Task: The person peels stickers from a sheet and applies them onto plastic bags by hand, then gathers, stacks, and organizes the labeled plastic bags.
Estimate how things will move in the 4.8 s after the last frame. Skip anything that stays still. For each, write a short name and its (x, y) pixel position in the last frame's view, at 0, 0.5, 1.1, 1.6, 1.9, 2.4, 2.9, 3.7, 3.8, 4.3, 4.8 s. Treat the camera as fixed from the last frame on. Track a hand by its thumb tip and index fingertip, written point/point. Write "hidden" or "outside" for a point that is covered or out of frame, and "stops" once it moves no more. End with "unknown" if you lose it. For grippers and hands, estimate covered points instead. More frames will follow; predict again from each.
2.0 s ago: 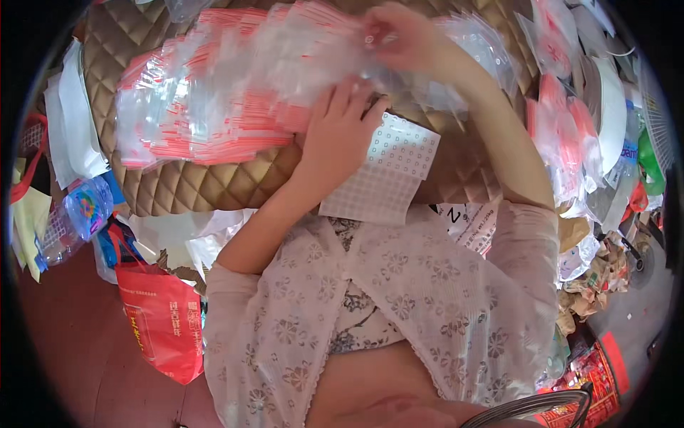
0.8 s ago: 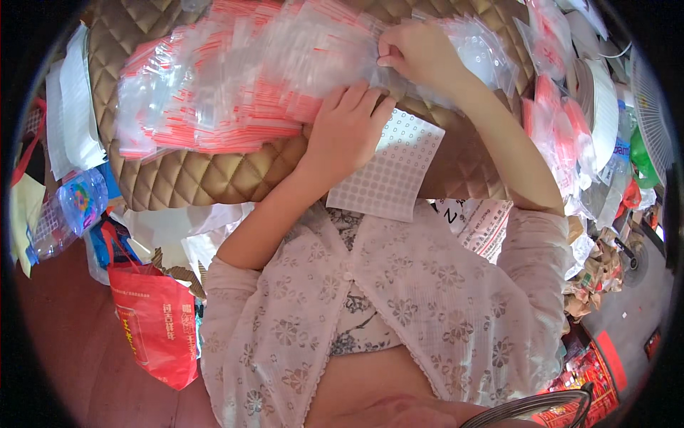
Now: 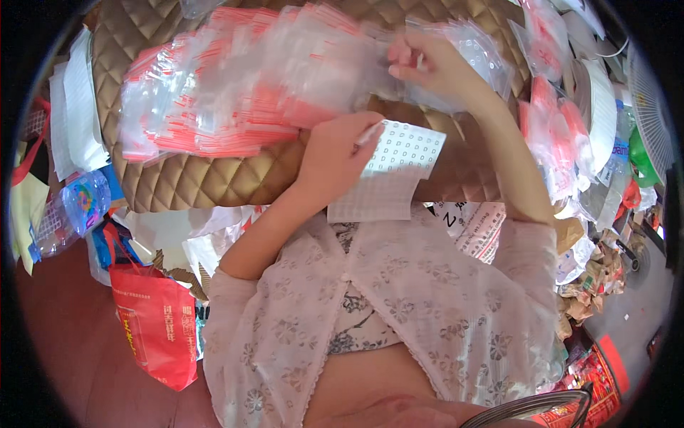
white sticker sheet: (385, 169) (377, 177) (387, 163) (393, 171) (392, 169) (389, 172) (392, 183) (398, 164) (400, 165) (390, 163) (387, 180)
clear zip bag with red strip: (358, 62) (398, 69) hidden hidden hidden hidden hidden hidden hidden hidden hidden
clear zip bag with red strip: hidden hidden hidden (330, 60) (326, 61) (350, 61) (381, 71) hidden hidden hidden hidden
clear zip bag with red strip: hidden hidden hidden hidden hidden hidden hidden (353, 64) (365, 69) (385, 80) (385, 80)
left hand: (382, 138)/(384, 121) (362, 119)/(373, 135) (367, 122)/(366, 105) (375, 128)/(383, 107) (373, 132)/(374, 110) (373, 144)/(372, 121) (368, 134)/(384, 147) (358, 128)/(357, 114) (363, 129)/(364, 115) (353, 138)/(351, 129) (374, 131)/(372, 129)
right hand: (401, 78)/(401, 60) (392, 127)/(381, 113) (391, 93)/(386, 74) (374, 67)/(361, 41) (374, 76)/(372, 53) (385, 65)/(390, 52) (384, 138)/(379, 130) (393, 58)/(398, 40) (372, 80)/(381, 62) (405, 132)/(411, 110) (422, 137)/(424, 134)

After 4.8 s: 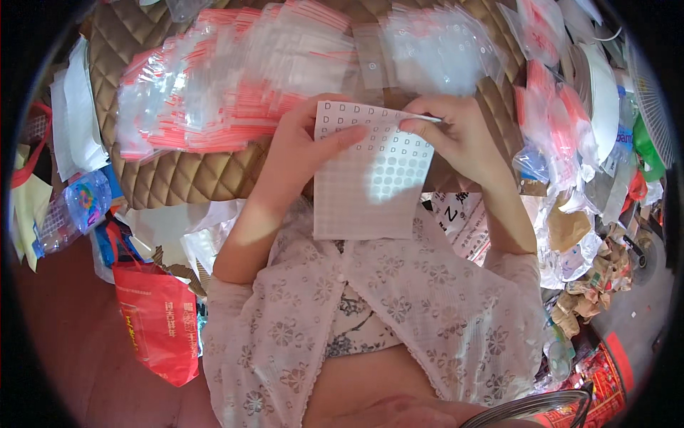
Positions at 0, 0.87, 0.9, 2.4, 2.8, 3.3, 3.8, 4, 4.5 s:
white sticker sheet: (370, 169) (351, 177) (350, 177) (359, 165) (356, 167) (354, 178) (372, 169) stops
clear zip bag with red strip: hidden hidden hidden (303, 54) (333, 65) (333, 65) (338, 62) hidden hidden
left hand: (353, 119)/(352, 118) (331, 117)/(340, 119) (329, 118)/(339, 121) (352, 121)/(350, 101) (347, 121)/(348, 111) (332, 117)/(354, 128) (359, 126)/(366, 102) (357, 127)/(367, 105) (358, 125)/(362, 107)
right hand: (405, 123)/(409, 121) (394, 150)/(374, 131) (395, 149)/(375, 132) (356, 61)/(355, 38) (371, 100)/(366, 81) (374, 137)/(356, 120) (385, 60)/(384, 36) (364, 73)/(349, 48) (359, 50)/(351, 29)

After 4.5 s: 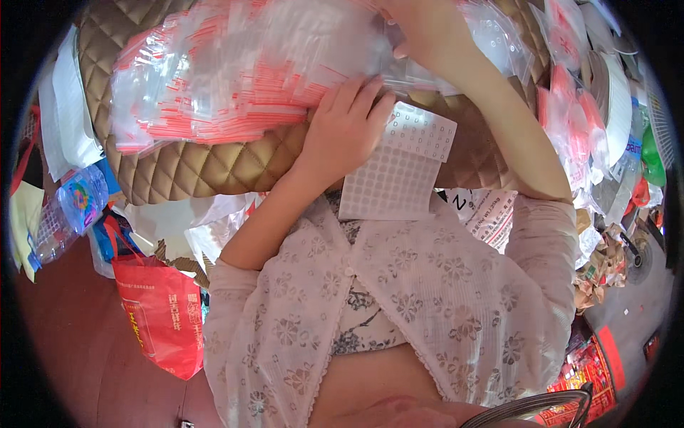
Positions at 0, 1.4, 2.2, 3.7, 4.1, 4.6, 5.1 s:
white sticker sheet: (397, 162) (398, 158) (400, 157) (438, 162) (415, 154) (405, 165) (394, 157)
clear zip bag with red strip: hidden hidden hidden hidden hidden (338, 46) (350, 55)
left hand: (384, 116)/(390, 96) (369, 111)/(367, 101) (375, 114)/(376, 104) (441, 119)/(438, 110) (388, 117)/(387, 105) (388, 121)/(392, 108) (346, 103)/(345, 102)
right hand: (388, 34)/(381, 12) (390, 40)/(395, 28) (406, 42)/(410, 23) (452, 42)/(457, 24) (396, 49)/(399, 38) (389, 60)/(395, 39) (426, 116)/(428, 103)

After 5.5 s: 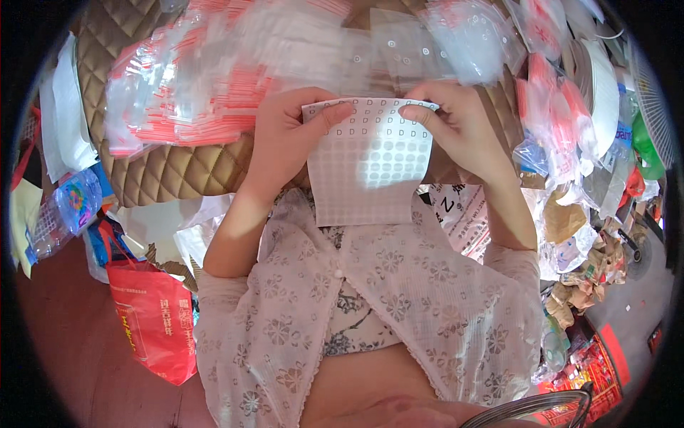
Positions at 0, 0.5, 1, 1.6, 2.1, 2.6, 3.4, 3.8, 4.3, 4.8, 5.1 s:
white sticker sheet: (368, 159) (362, 158) (345, 165) (366, 160) (367, 160) (371, 162) (364, 164) (351, 165) (372, 158) stops
left hand: (347, 113)/(346, 106) (357, 113)/(357, 102) (326, 109)/(334, 107) (349, 119)/(350, 92) (352, 117)/(351, 92) (352, 120)/(349, 97) (339, 103)/(359, 109) (320, 101)/(339, 118) (340, 116)/(338, 94) stops
right hand: (404, 110)/(403, 106) (409, 102)/(401, 93) (389, 137)/(375, 118) (358, 46)/(364, 17) (344, 55)/(337, 34) (370, 45)/(376, 12) (370, 112)/(358, 93) (368, 140)/(343, 111) (353, 54)/(345, 32) (341, 60)/(342, 38) (342, 62)/(339, 38)

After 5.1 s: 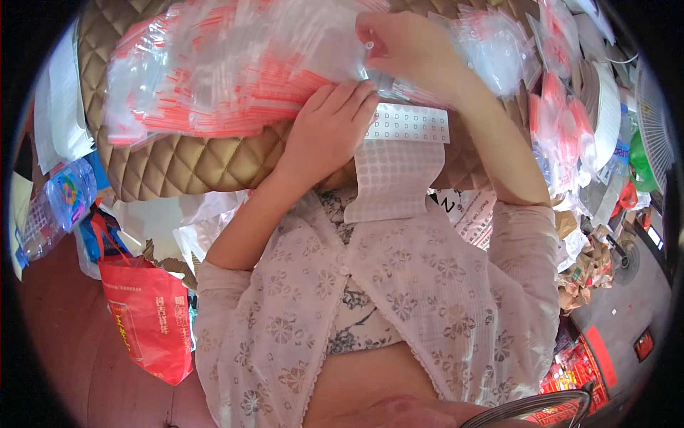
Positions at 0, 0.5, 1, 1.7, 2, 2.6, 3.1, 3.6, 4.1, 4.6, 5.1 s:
white sticker sheet: (398, 160) (399, 165) (405, 172) (387, 170) (403, 163) (399, 159) (390, 152) (395, 162) (384, 163) (372, 164) (406, 155)
left hand: (366, 115)/(371, 96) (375, 122)/(376, 103) (378, 129)/(381, 136) (354, 128)/(369, 144) (361, 130)/(366, 112) (360, 132)/(362, 112) (360, 94)/(356, 94) (394, 115)/(396, 106) (353, 111)/(367, 108) (335, 117)/(347, 120) (387, 119)/(382, 96)
right hand: (373, 62)/(373, 37) (390, 44)/(398, 27) (393, 132)/(390, 110) (379, 130)/(379, 115) (379, 68)/(384, 50) (403, 88)/(412, 71) (426, 116)/(424, 110) (428, 113)/(424, 101) (427, 133)/(411, 109) (427, 136)/(407, 122) (388, 47)/(393, 20)

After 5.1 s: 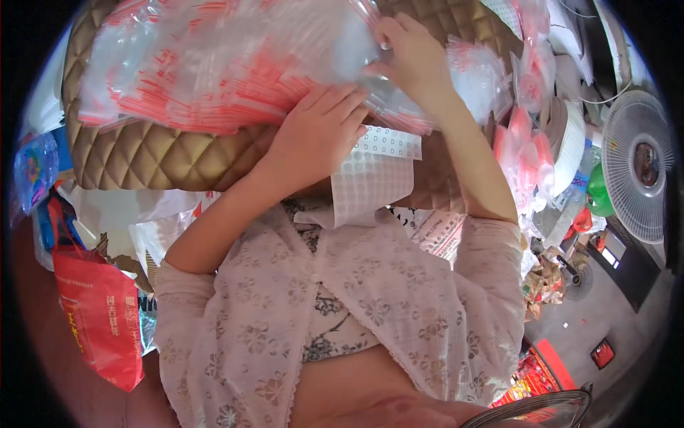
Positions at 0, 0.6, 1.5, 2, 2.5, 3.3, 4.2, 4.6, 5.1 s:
white sticker sheet: (373, 172) (383, 186) (375, 181) (369, 183) (369, 172) (370, 174) (375, 180) (376, 173) (372, 181)
left hand: (359, 135)/(358, 112) (378, 147)/(379, 127) (361, 144)/(360, 132) (351, 130)/(362, 142) (348, 122)/(355, 100) (349, 129)/(353, 109) (352, 134)/(358, 120) (350, 132)/(356, 132) (346, 129)/(351, 156)
right hand: (372, 64)/(384, 39) (403, 89)/(415, 62) (380, 63)/(393, 48) (379, 143)/(374, 126) (389, 73)/(399, 57) (375, 59)/(388, 42) (363, 60)/(378, 38) (378, 92)/(384, 76) (364, 137)/(362, 128)

